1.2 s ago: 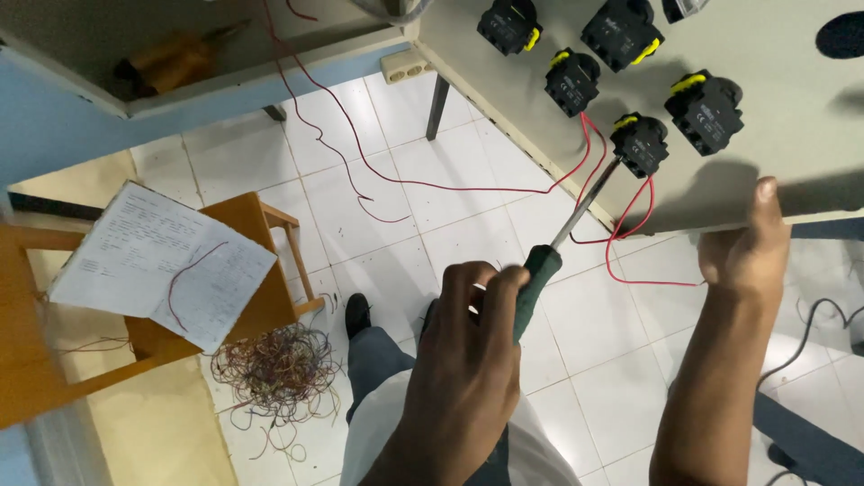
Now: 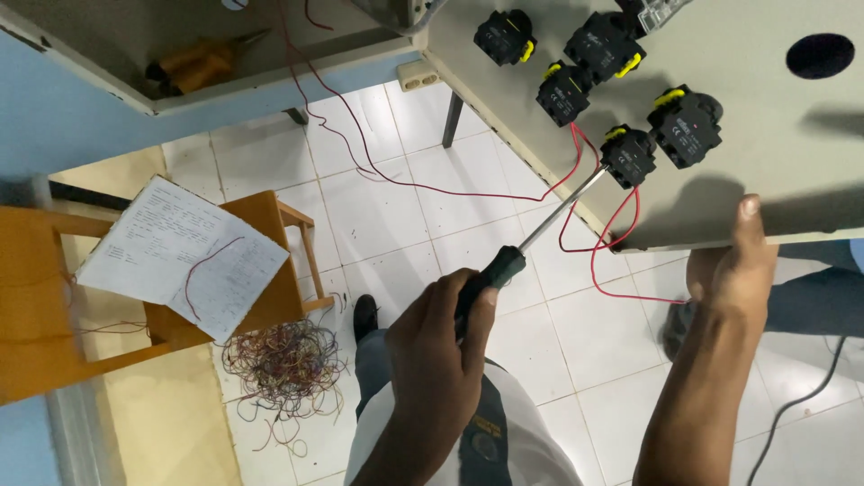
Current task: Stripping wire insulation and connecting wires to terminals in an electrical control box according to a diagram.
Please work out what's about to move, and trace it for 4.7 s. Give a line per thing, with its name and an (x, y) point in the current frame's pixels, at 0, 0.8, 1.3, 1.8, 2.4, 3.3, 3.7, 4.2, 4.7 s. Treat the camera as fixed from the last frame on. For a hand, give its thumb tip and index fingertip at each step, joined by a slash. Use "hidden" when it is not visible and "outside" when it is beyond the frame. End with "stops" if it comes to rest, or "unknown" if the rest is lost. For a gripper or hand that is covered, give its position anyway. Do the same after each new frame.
green-handled screwdriver: (520, 251) (523, 248) (524, 238) (521, 237) (528, 231) (531, 223) (537, 210) (534, 241) (535, 246)
short red wire: (593, 265) (593, 265) (593, 265) (593, 265) (593, 265) (651, 106) (607, 221) stops
left hand: (486, 293)/(480, 292) (489, 293)/(471, 286) (486, 277)/(484, 285) (486, 267)/(491, 277) (501, 292)/(486, 268) (509, 280)/(493, 256) (500, 239)/(513, 254) (484, 256)/(521, 285) (495, 261)/(533, 293)
right hand: (746, 207)/(721, 186) (750, 202)/(728, 183) (698, 202)/outside (630, 136)/(853, 210) (707, 311)/(672, 267) (668, 108)/(643, 121) outside (806, 196)/(789, 180) (791, 197)/(754, 218)

